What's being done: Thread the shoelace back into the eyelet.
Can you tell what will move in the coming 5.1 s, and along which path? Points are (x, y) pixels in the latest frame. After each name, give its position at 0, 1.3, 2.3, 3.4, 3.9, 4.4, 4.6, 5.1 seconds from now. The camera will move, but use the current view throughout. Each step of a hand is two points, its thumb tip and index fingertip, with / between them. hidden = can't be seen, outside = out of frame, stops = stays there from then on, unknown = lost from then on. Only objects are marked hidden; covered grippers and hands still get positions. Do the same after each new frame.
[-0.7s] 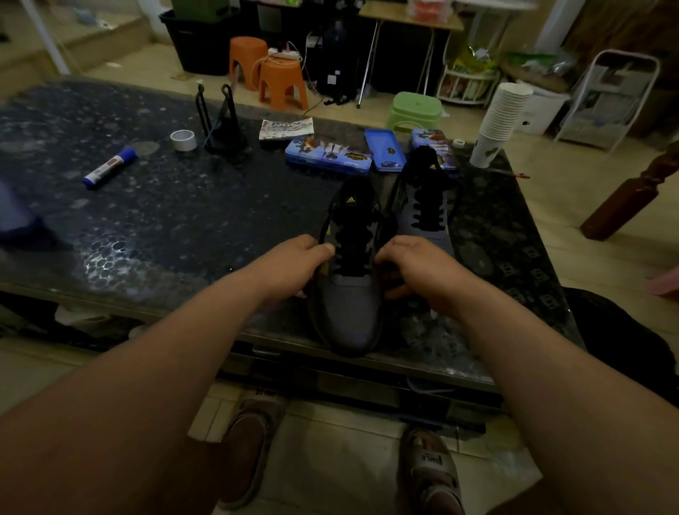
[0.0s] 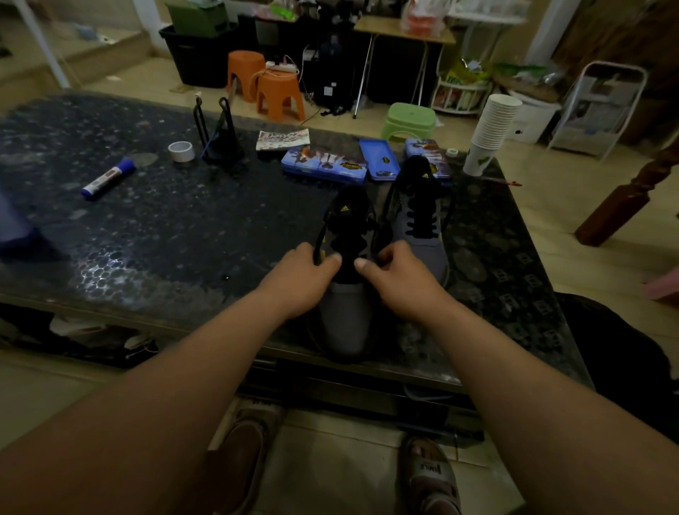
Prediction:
gray sneaker with black laces: (347, 272) (346, 272) (351, 228) (362, 224) (360, 225) (360, 217) (358, 216) (598, 195)
gray sneaker with black laces: (420, 221) (420, 221) (420, 221) (415, 224) (416, 226) (412, 216) (411, 215) outside
left hand: (339, 258)/(319, 265) (345, 251)/(322, 255) (345, 255)/(333, 246) (364, 216)/(342, 201) (361, 216)/(325, 226) (368, 230)/(338, 224) (366, 234)/(334, 217) (633, 249)/(544, 180)
right hand: (355, 261)/(375, 266) (357, 251)/(372, 271) (361, 253)/(370, 246) (424, 225)/(438, 226) (430, 231)/(435, 246) (406, 242)/(427, 233) (401, 247)/(425, 233) outside

